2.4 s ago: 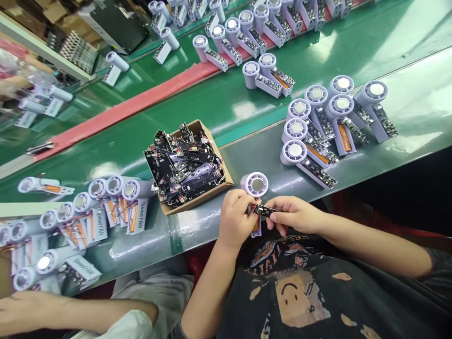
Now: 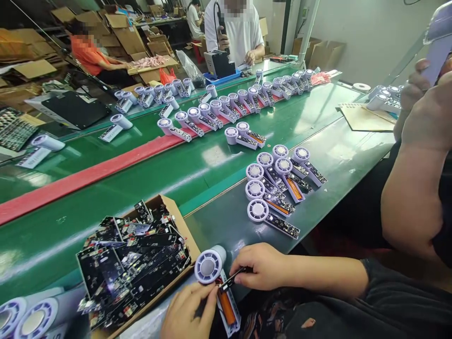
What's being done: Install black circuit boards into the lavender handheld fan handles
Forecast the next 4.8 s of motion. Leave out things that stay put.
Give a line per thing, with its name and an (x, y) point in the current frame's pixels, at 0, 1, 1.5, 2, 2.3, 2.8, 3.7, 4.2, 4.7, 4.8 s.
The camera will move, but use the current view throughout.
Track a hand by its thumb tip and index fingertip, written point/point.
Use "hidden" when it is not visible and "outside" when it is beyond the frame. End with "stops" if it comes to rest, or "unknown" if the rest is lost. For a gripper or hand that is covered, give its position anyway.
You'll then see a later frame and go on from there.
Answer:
lavender handheld fan: hidden (210, 279) (214, 273) (212, 284) (220, 279) (222, 281) (222, 280) (229, 276) stops
black circuit board: (234, 277) (220, 283) (218, 282) (226, 277) (229, 279) (227, 276) (225, 275) (239, 267) stops
right hand: (233, 284)/(228, 277) (235, 279)/(227, 276) (232, 280)/(225, 271) (236, 278)/(229, 267) (244, 279)/(237, 267) (241, 275)/(235, 268) (236, 273)/(230, 266) (258, 259)/(256, 256) (255, 264)/(251, 255) (254, 267)/(248, 255)

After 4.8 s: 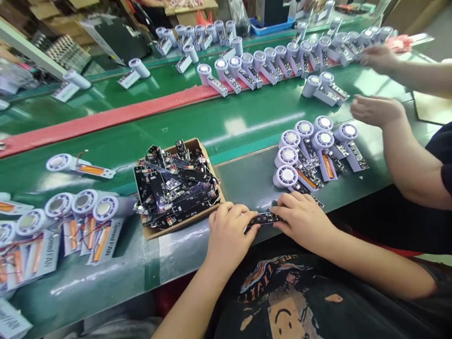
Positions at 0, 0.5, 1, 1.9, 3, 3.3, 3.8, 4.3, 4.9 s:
lavender handheld fan: (254, 221) (279, 211) (270, 200) (254, 180) stops
black circuit board: (264, 218) (292, 219) hidden hidden (268, 185) stops
lavender handheld fan: (106, 223) (106, 223) (106, 223) (154, 240) (234, 227) (230, 229) (231, 227) (229, 228) (228, 230)
black circuit board: hidden hidden hidden hidden (257, 238) (239, 281) (237, 254) (229, 257) (226, 248)
left hand: (257, 222)/(259, 214) (246, 231)/(250, 218) (135, 247)/(141, 235) (187, 260)/(175, 240) (232, 238)/(221, 217) (237, 282)/(244, 277) (231, 256)/(235, 250) (225, 256)/(230, 252) (217, 254)/(224, 252)
right hand: (274, 223)/(270, 212) (290, 221)/(292, 204) unknown

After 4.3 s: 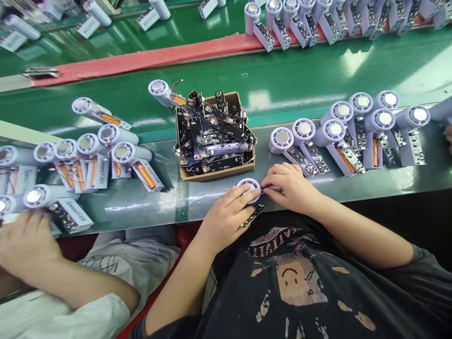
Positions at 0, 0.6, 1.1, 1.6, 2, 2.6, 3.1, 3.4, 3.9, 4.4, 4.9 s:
black circuit board: (252, 216) (251, 207) (251, 215) (248, 220) (261, 220) (261, 213) (252, 208) (249, 207) (245, 204) (244, 206) (233, 208)
left hand: (249, 214)/(253, 212) (244, 210)/(248, 211) (255, 229)/(260, 224) (255, 241)/(260, 220) (266, 231)/(262, 212) (265, 211)/(264, 205) (257, 205)/(260, 203) (255, 204)/(256, 201) (251, 201)/(250, 199) (244, 210)/(246, 202) (243, 211)/(243, 206)
right hand: (264, 189)/(262, 189) (279, 194)/(276, 198) (278, 195)/(274, 198) (277, 196)/(273, 200) (276, 198)/(272, 201) (273, 205)/(269, 205) (273, 198)/(264, 196) (267, 199)/(260, 194) (258, 196)/(257, 200) (259, 193)/(259, 196) (262, 192)/(261, 197)

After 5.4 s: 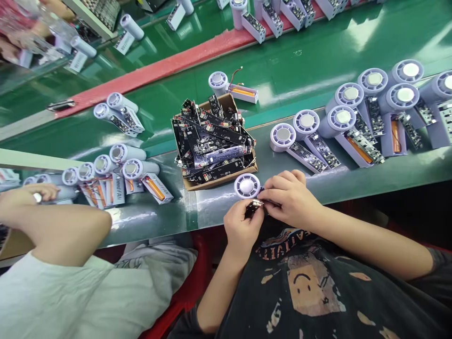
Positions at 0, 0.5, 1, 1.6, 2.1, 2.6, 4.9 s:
lavender handheld fan: (260, 192) (258, 191) (258, 191) (257, 191) (257, 192) (258, 191) (266, 201)
left hand: (258, 203)/(260, 206) (251, 222)/(254, 212) (250, 218)/(250, 201) (253, 217)/(256, 199) (255, 216)/(255, 201) (259, 218)/(260, 201) (261, 213)/(261, 217)
right hand: (264, 199)/(259, 200) (265, 197)/(267, 204) (263, 199)/(268, 207) (260, 197)/(269, 207) (262, 200)/(259, 201) (264, 197)/(270, 206) (263, 207)/(265, 211)

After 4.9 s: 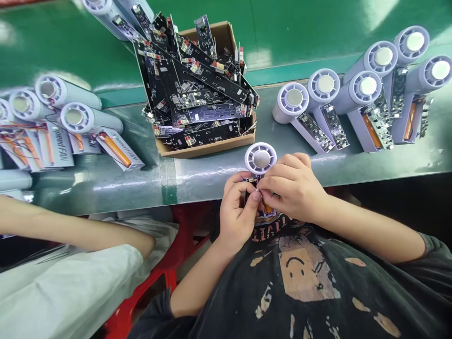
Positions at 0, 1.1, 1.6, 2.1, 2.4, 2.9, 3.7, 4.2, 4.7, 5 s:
lavender handheld fan: (263, 179) (269, 177) (270, 176) (268, 176) (270, 175) (270, 174) (269, 174) (270, 172) stops
black circuit board: (251, 186) (251, 179) (251, 179) (251, 178) (255, 182) (259, 184) (261, 187) (253, 183) (259, 184) (259, 179)
left hand: (257, 192)/(256, 196) (255, 188)/(251, 187) unknown
right hand: (260, 185)/(260, 190) (265, 190)/(256, 183) (265, 192)/(258, 184) (261, 191)/(261, 186) (272, 179)/(270, 182) (269, 174)/(272, 183) (267, 177)/(268, 182) (282, 178)/(273, 182) (270, 178)/(265, 182) (270, 181)/(264, 187)

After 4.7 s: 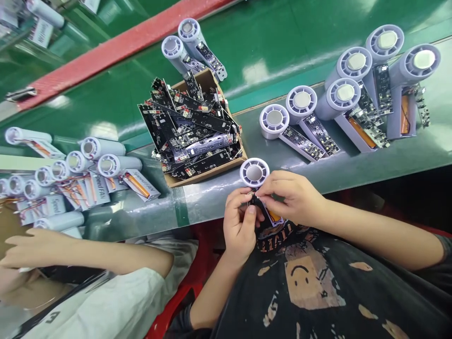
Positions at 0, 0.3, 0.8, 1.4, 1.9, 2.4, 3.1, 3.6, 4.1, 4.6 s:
black circuit board: (254, 202) (253, 196) (252, 194) (255, 198) (257, 203) (272, 196) (273, 204) (273, 204) (272, 194) (270, 190)
left hand: (252, 207)/(250, 200) (254, 203)/(255, 206) (252, 203)/(254, 203) (254, 204)/(252, 194) (256, 209)/(257, 199) (251, 254)/(243, 195) (261, 203)/(267, 187) (258, 199)/(265, 197) (256, 194)/(259, 192) (256, 192)/(264, 168)
right hand: (261, 196)/(257, 199) (260, 199)/(258, 204) (260, 202)/(257, 201) (260, 192)/(265, 199) (259, 193)/(262, 196) (267, 207)/(277, 208) (268, 215)/(274, 217) (268, 211)/(274, 212) (266, 199)/(272, 203) (267, 196)/(274, 202)

